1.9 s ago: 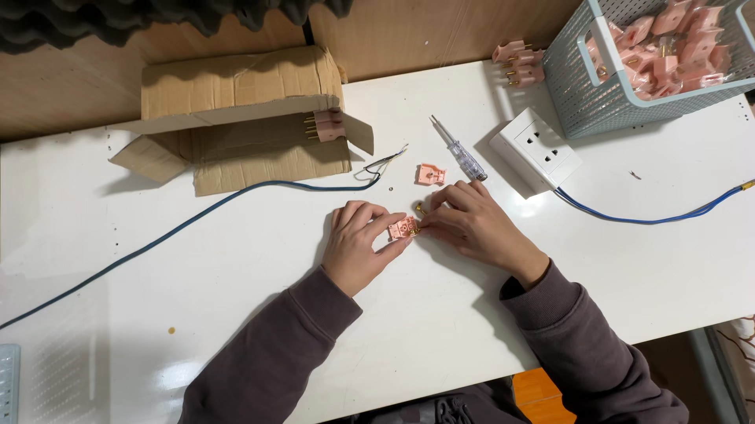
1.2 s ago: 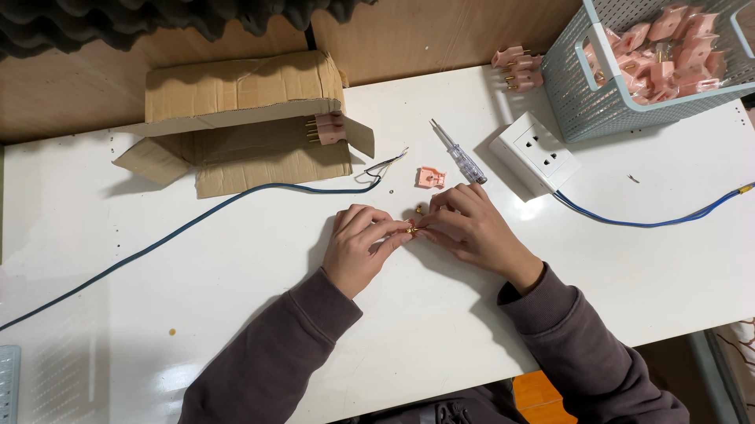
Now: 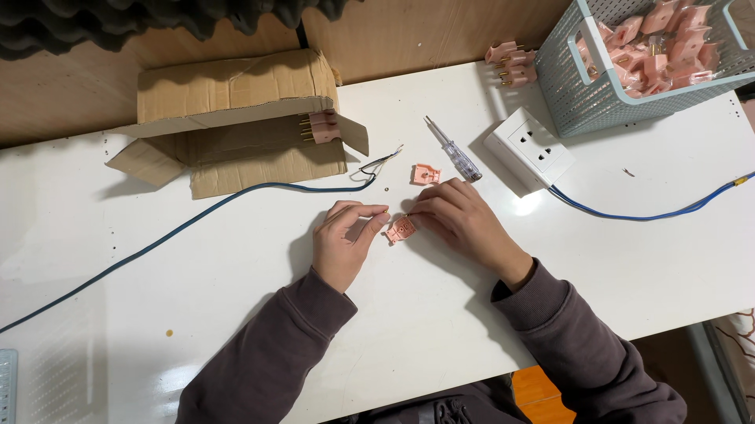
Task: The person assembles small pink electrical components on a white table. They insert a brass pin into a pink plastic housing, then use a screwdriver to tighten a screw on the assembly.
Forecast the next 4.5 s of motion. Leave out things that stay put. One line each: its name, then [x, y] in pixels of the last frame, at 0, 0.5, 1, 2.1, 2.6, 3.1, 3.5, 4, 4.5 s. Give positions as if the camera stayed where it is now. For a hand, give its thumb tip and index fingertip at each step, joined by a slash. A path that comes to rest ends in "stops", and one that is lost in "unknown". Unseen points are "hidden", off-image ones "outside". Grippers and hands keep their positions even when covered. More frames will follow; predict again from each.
brass pin: [409, 216] [401, 220] [403, 222] [447, 185] [418, 223] [410, 249] [405, 268] [418, 236] [412, 240]
dark blue cable with stripped ends: [198, 217] [198, 217] [198, 217] [205, 220] [198, 242] [194, 250] [193, 242] [202, 232] [199, 232]
left hand: [384, 217]/[383, 211] [391, 224]/[391, 216] [394, 228]/[393, 221] [382, 188]/[372, 166] [387, 237]/[383, 204] [406, 233]/[416, 222] [386, 235]/[391, 225] [394, 253]/[399, 245] [400, 252]/[404, 249]
right hand: [412, 216]/[411, 211] [412, 221]/[409, 218] [412, 222]/[403, 217] [446, 187]/[446, 180] [411, 227]/[405, 222] [411, 249]/[407, 247] [406, 268]/[400, 265] [418, 242]/[416, 234] [414, 244]/[410, 238]

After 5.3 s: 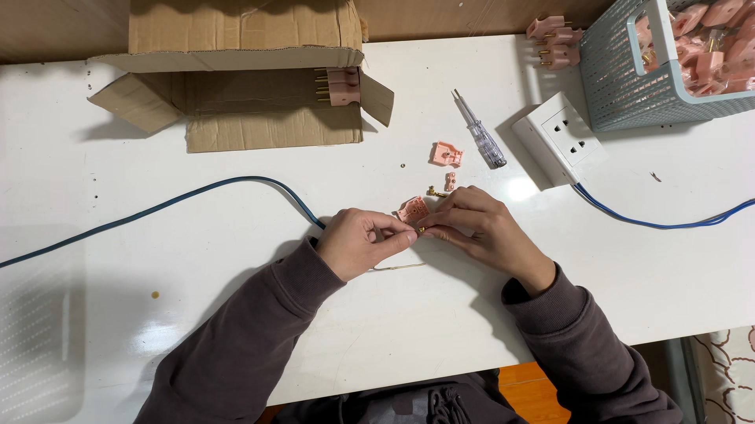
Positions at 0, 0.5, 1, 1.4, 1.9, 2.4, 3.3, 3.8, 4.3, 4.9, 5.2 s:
brass pin: [422, 230] [420, 230] [415, 228] stops
left hand: [411, 237]/[413, 236] [411, 249]/[411, 233] [412, 237]/[407, 226] stops
right hand: [423, 232]/[420, 225] [421, 232]/[418, 227] [426, 226]/[413, 220] [416, 230]/[406, 215] [409, 237]/[406, 219] [414, 235]/[411, 225] [416, 226]/[409, 220] [409, 229]/[403, 217] [405, 232]/[407, 218] stops

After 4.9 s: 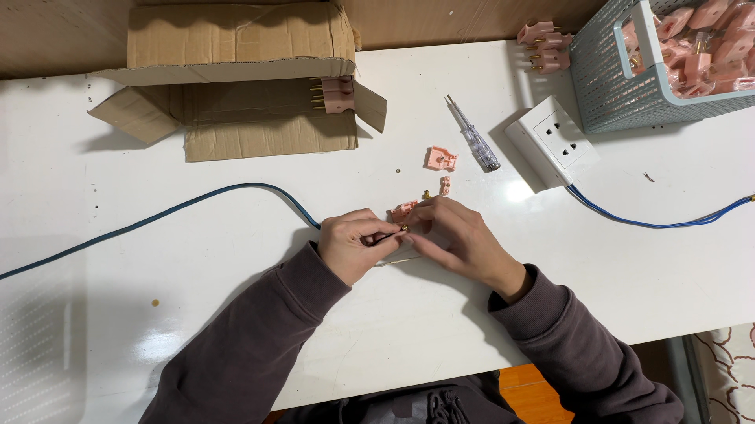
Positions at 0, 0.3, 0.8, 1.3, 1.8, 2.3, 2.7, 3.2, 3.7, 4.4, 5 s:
brass pin: [405, 227] [405, 227] [403, 229] hidden hidden hidden [409, 220] [416, 210] [418, 208] [405, 205] [396, 192]
dark blue cable with stripped ends: [196, 198] [196, 197] [196, 198] [196, 198] [196, 198] [195, 197] [193, 199] [194, 201] [194, 202] [197, 191] [195, 177]
left hand: [401, 233]/[399, 230] [400, 233]/[400, 229] [400, 233]/[397, 233] [398, 233]/[395, 237] [397, 233]/[395, 235] [397, 232]/[397, 238] [398, 231]/[398, 222] [406, 234]/[395, 196] [417, 240]/[406, 240] [399, 225]/[398, 224] [387, 210]/[382, 209]
right hand: [406, 238]/[406, 224] [404, 238]/[403, 220] [409, 230]/[405, 225] [406, 229]/[404, 223] [407, 227]/[403, 222] [409, 228]/[406, 226] [417, 222]/[419, 208] [426, 205]/[423, 203] [429, 203]/[426, 200] [464, 181]/[452, 168] [435, 200]/[439, 195]

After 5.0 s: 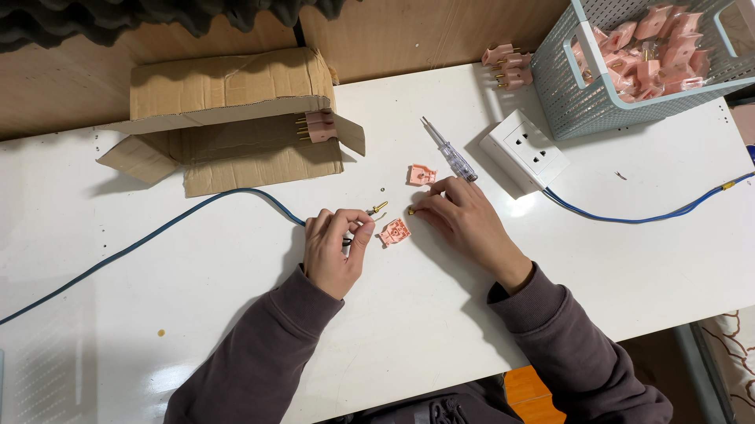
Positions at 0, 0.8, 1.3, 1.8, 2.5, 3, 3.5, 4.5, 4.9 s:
brass pin: [379, 207] [389, 213] [395, 214] [389, 213] [392, 219] [390, 217] [387, 221] hidden hidden
brass pin: [413, 211] [397, 229] [397, 230] [396, 235] [399, 231] [402, 229] [397, 234] stops
left hand: [372, 225]/[367, 225] [399, 242]/[379, 239] [394, 238]/[387, 230] [389, 237]/[387, 236] [387, 237]/[383, 224] [383, 236]/[385, 217] [388, 239]/[386, 210] [389, 244]/[386, 210] [394, 250]/[389, 213]
right hand: [417, 213]/[420, 208] [405, 229]/[403, 223] [404, 234]/[399, 229] [397, 236]/[392, 227] [401, 232]/[397, 225] [406, 229]/[402, 224] [404, 230]/[399, 227] [404, 236]/[399, 232] [398, 239]/[393, 231]

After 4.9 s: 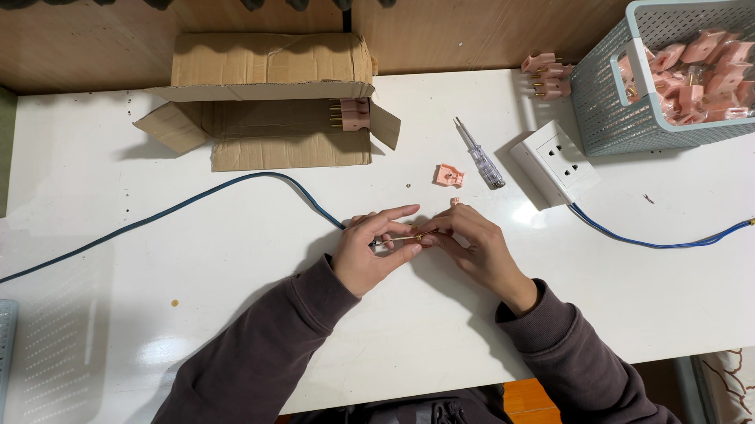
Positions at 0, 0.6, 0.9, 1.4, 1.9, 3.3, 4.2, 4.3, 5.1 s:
left hand: [419, 248]/[418, 211] [417, 241]/[417, 213] [413, 239]/[413, 213] [414, 236]/[414, 209] [411, 236]/[411, 206] [406, 238]/[400, 227] [408, 239]/[400, 231] stops

